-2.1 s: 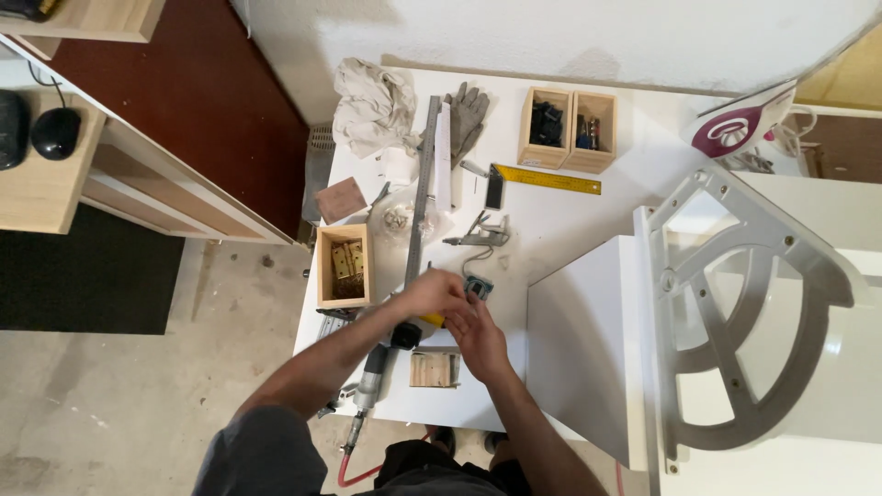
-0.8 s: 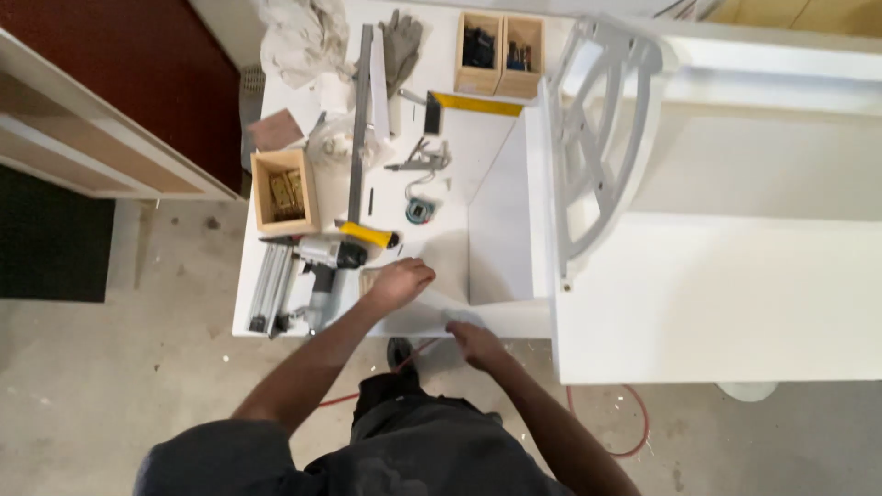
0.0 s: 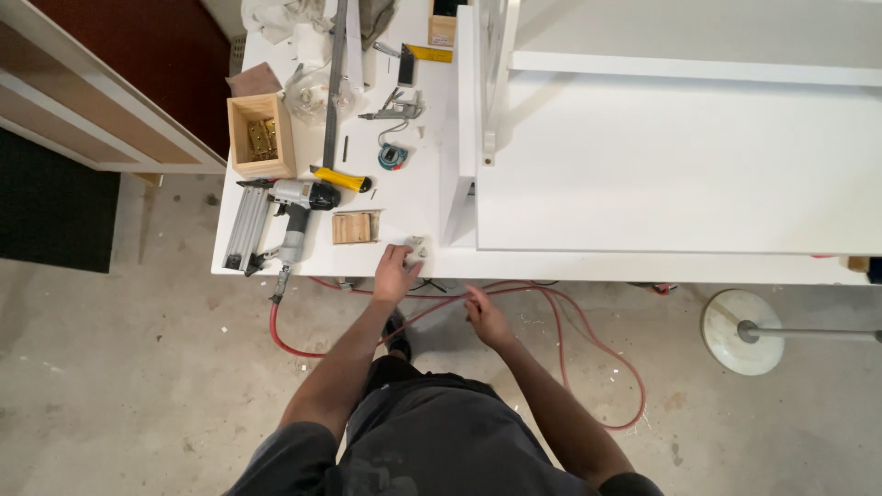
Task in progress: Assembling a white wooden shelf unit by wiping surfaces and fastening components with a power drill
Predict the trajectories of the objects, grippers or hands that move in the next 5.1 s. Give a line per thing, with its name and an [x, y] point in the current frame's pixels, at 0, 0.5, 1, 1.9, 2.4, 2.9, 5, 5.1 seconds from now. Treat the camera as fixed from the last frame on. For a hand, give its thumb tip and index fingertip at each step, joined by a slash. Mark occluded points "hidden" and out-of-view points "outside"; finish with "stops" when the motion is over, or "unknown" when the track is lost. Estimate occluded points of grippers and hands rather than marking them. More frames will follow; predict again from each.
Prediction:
yellow cordless drill: hidden [815, 210] [815, 210] [861, 309] [864, 358] [573, 465] [437, 334] [442, 337]
red and black driver bit: hidden hidden hidden [854, 219] [762, 352] outside [366, 143] [366, 143]
left hand: [419, 265]/[410, 252] [434, 274]/[430, 274] [716, 364]/[688, 358] outside/[881, 277] outside [545, 458]/[542, 450] [360, 73]/[359, 76] [363, 77]/[361, 80]
right hand: [468, 306]/[466, 286] [620, 388]/[611, 401] [768, 285]/[768, 281] [869, 300]/[855, 305] [820, 384]/[816, 387] [566, 444]/[548, 439] [407, 360]/[425, 359] [413, 360]/[430, 359]

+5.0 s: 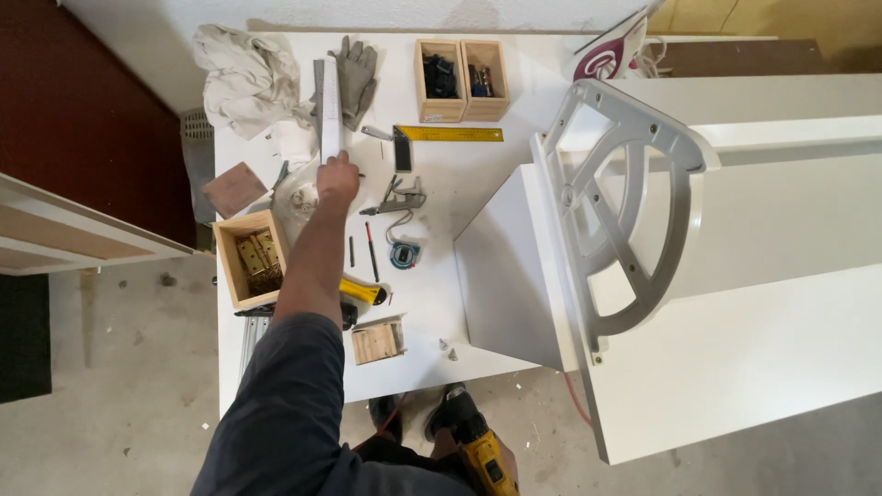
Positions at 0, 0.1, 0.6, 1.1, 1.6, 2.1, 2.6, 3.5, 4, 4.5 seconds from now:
yellow cordless drill: [478, 446] [481, 444] [480, 426] [459, 404] outside outside outside [845, 483] outside [847, 422]
silver drill bit: [358, 175] [360, 178] [387, 192] [380, 346] [413, 392] [532, 479] hidden hidden [819, 424] [757, 423]
left hand: [351, 172]/[348, 173] [353, 173]/[349, 175] [383, 180]/[383, 170] [363, 329]/[368, 311] [390, 403]/[418, 438] outside outside [798, 467]/[799, 453] outside [853, 463]/[820, 424]
right hand: [460, 495]/[475, 484] [464, 489]/[478, 478] [451, 415]/[468, 424] [421, 399]/[438, 381] [432, 446]/[442, 420] outside outside [770, 470]/[780, 479] [842, 435]/[828, 447] [815, 434]/[807, 442]

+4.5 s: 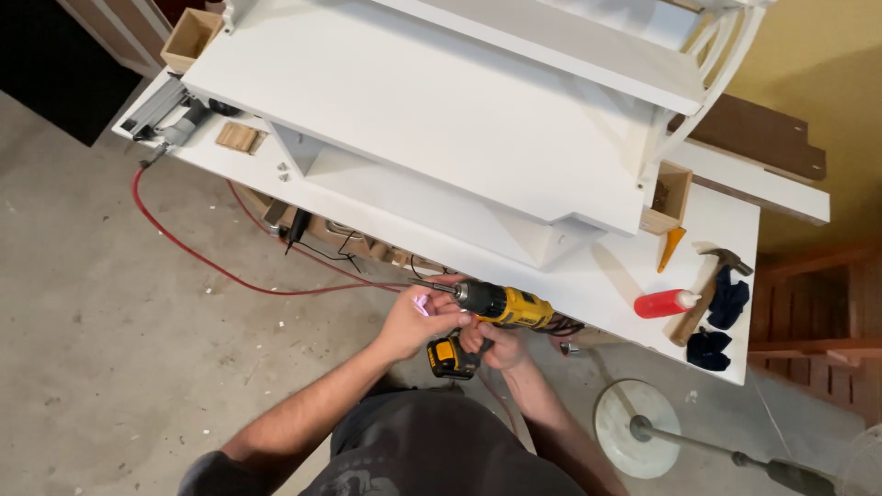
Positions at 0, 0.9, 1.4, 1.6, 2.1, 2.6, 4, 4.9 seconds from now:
yellow cordless drill: [499, 310] [365, 260] [355, 244] [338, 231] [425, 280] [493, 290] [629, 275] [599, 253]
silver drill bit: [433, 285] [391, 208] [373, 203] [353, 211] [396, 227] [431, 241] [635, 226] hidden
left hand: [463, 322]/[459, 280] [404, 294]/[392, 246] [374, 276]/[375, 259] [366, 283]/[387, 251] [414, 307]/[422, 295] [452, 297]/[466, 289] [468, 307]/[467, 296] [426, 301]/[430, 292]
right hand: [481, 326]/[476, 337] [424, 282]/[438, 263] [400, 275]/[418, 253] [396, 301]/[411, 270] [437, 325]/[451, 300] [477, 335]/[489, 298] [595, 282]/[605, 282] [474, 309]/[451, 314]

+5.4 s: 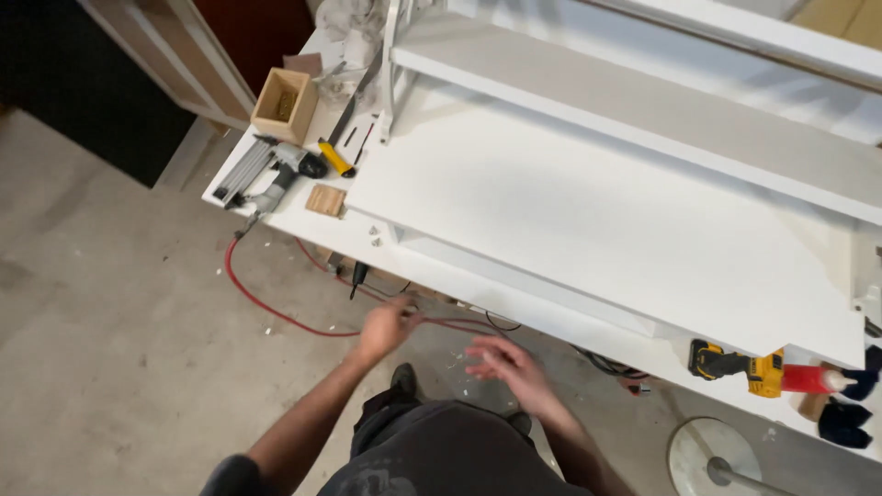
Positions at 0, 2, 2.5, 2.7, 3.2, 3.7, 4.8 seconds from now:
white shelf rack with curved side brackets: [627, 158] [620, 218] [526, 325] [506, 383] [510, 369] [530, 324] [547, 282]
left hand: [422, 315]/[419, 302] outside/[284, 27] [172, 160]/[202, 217] [197, 222]/[205, 281] [333, 246]/[325, 280] [387, 206]/[386, 234] [426, 167]/[423, 192]
right hand: [486, 353]/[471, 342] outside outside outside [790, 429]/[752, 417] [762, 353]/[733, 346] [754, 298]/[730, 294]

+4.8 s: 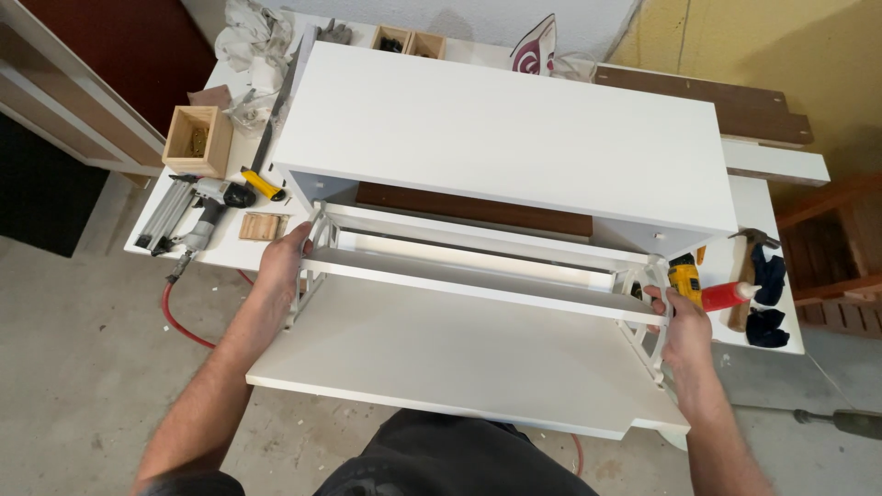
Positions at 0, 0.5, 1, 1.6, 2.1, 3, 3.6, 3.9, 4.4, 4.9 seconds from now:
white shelf rack with curved side brackets: [475, 310] [476, 299] [474, 289] [464, 288] [463, 283] [467, 285] [463, 278] [468, 280] stops
left hand: [315, 223]/[317, 249] [314, 219]/[319, 237] [316, 209]/[323, 226] [309, 214]/[313, 212] [308, 208]/[312, 218] [329, 214]/[330, 223] [323, 236]/[320, 249] [324, 232]/[326, 246] [332, 227]/[325, 229] [330, 228]/[327, 232]
right hand: [669, 290]/[648, 288] [664, 277]/[649, 275] [659, 263]/[659, 271] [655, 255]/[661, 265] [648, 258]/[653, 267] [641, 263]/[655, 274] [588, 288]/[602, 269] [572, 270]/[569, 257] [576, 259]/[579, 247] [574, 260]/[580, 249]

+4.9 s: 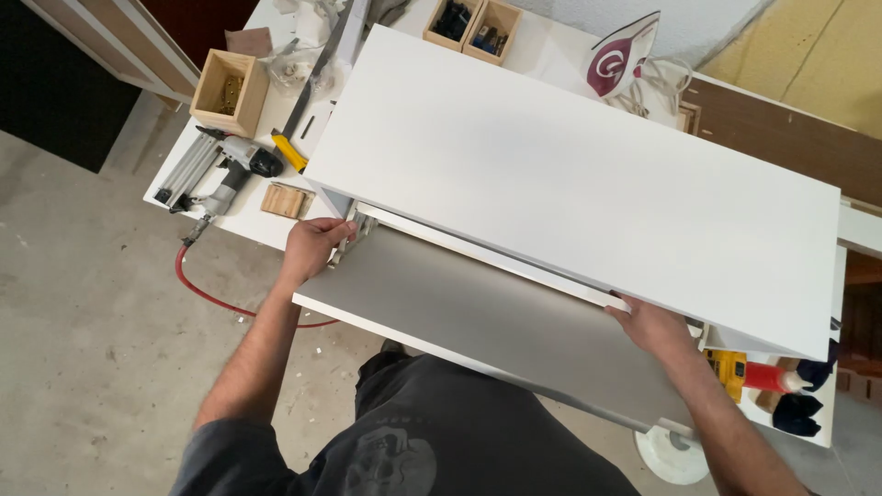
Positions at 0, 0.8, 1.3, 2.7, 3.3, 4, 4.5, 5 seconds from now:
white shelf rack with curved side brackets: [496, 306] [490, 296] [483, 297] [484, 309] [475, 309] [494, 317] [492, 319] [484, 308]
small white plastic pivot pin: hidden [338, 226] hidden hidden hidden [383, 135] stops
left hand: [354, 228]/[351, 229] [338, 236]/[340, 225] [341, 242]/[343, 234] [332, 239]/[339, 231] [356, 243]/[343, 242] [392, 141]/[395, 122] [307, 171]/[304, 177] [350, 240]/[346, 239]
right hand: [612, 309]/[621, 296] [597, 307]/[608, 283] [390, 265]/[381, 258] [386, 243]/[373, 239] [376, 238]/[369, 233] [378, 242]/[376, 235] [382, 243]/[379, 233] [368, 246]/[373, 230]

